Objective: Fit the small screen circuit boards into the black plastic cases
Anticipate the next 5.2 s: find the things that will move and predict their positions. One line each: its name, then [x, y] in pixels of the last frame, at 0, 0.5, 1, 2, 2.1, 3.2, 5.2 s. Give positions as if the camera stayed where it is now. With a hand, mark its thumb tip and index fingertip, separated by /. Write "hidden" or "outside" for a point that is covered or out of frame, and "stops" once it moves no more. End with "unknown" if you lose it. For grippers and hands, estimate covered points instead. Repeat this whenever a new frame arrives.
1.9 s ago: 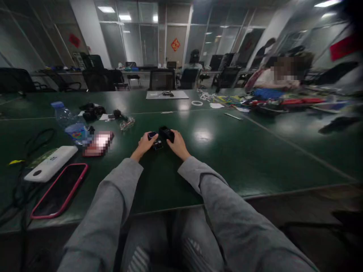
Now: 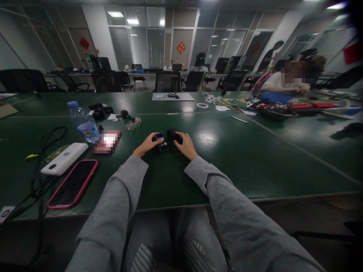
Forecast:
black plastic case: [174, 138] [225, 145] [299, 155] stops
left hand: [163, 140]/[160, 135] [163, 140]/[161, 135] [163, 140]/[161, 135] [156, 132]/[158, 132] [158, 133]/[159, 132] [164, 136]/[159, 137] [157, 132]/[159, 138]

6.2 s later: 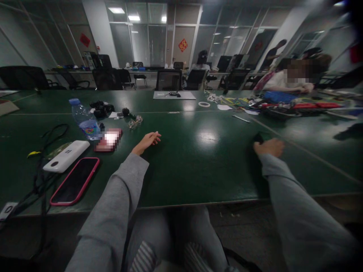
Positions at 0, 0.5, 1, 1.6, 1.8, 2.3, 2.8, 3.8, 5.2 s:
black plastic case: [259, 140] [166, 138] [168, 138] [168, 138] [169, 137] [166, 136] [166, 137] [166, 138] [168, 136]
left hand: [158, 132]/[160, 137] [161, 137]/[159, 132] [161, 138]/[159, 133] [160, 138]/[159, 134] [159, 138]/[159, 133] [159, 138]/[159, 134] [157, 137]/[157, 133] [164, 135]/[161, 134] [167, 139]/[164, 131]
right hand: [248, 140]/[262, 137] [165, 144]/[169, 133] [171, 143]/[171, 134] [170, 140]/[173, 133] [172, 140]/[175, 131] [168, 146]/[164, 136] [172, 137]/[173, 129] [168, 140]/[170, 135] [171, 137]/[172, 133]

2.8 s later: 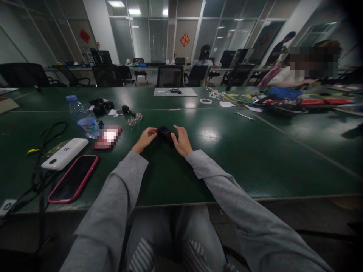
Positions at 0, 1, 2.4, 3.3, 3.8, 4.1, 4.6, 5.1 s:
left hand: [157, 135]/[157, 130] [163, 132]/[161, 132] [166, 137]/[164, 128] [165, 134]/[163, 130] [166, 135]/[163, 128] [167, 136]/[163, 132] [164, 134]/[163, 129] [160, 131]/[162, 129]
right hand: [172, 134]/[172, 126] [168, 138]/[169, 133] [170, 135]/[172, 130] [167, 141]/[169, 131] [170, 138]/[170, 129] [167, 141]/[170, 130] [169, 136]/[167, 134] [166, 141]/[170, 130]

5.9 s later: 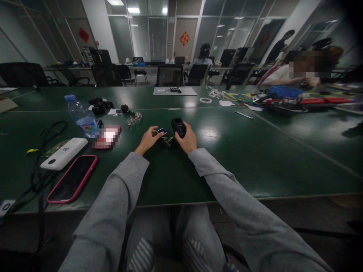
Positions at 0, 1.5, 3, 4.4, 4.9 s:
green circuit board with small screen: [164, 136] [161, 135] hidden [154, 129] [155, 129]
black plastic case: [179, 128] [170, 135] [174, 132] [176, 128] [177, 130]
left hand: [163, 133]/[158, 128] [166, 147]/[157, 124] unknown
right hand: [176, 133]/[184, 122] [172, 135]/[173, 128] [169, 139]/[171, 130] [178, 131]/[179, 128] [175, 136]/[180, 126]

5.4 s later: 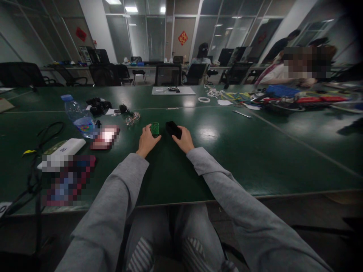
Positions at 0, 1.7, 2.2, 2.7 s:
black plastic case: [174, 129] [176, 131] [218, 136] [299, 146]
left hand: [160, 136]/[152, 125] [157, 129]/[155, 128] [151, 128]/[150, 128] [146, 127]/[148, 127]

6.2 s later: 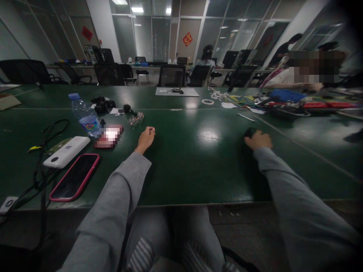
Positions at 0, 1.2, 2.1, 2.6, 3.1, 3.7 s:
black plastic case: hidden [171, 138] [178, 133] [167, 137] [169, 137] [182, 128]
left hand: [154, 129]/[154, 130] [163, 134]/[161, 131] [160, 136]/[160, 129] [158, 134]/[159, 130] [158, 133]/[160, 130] [161, 132]/[161, 131]

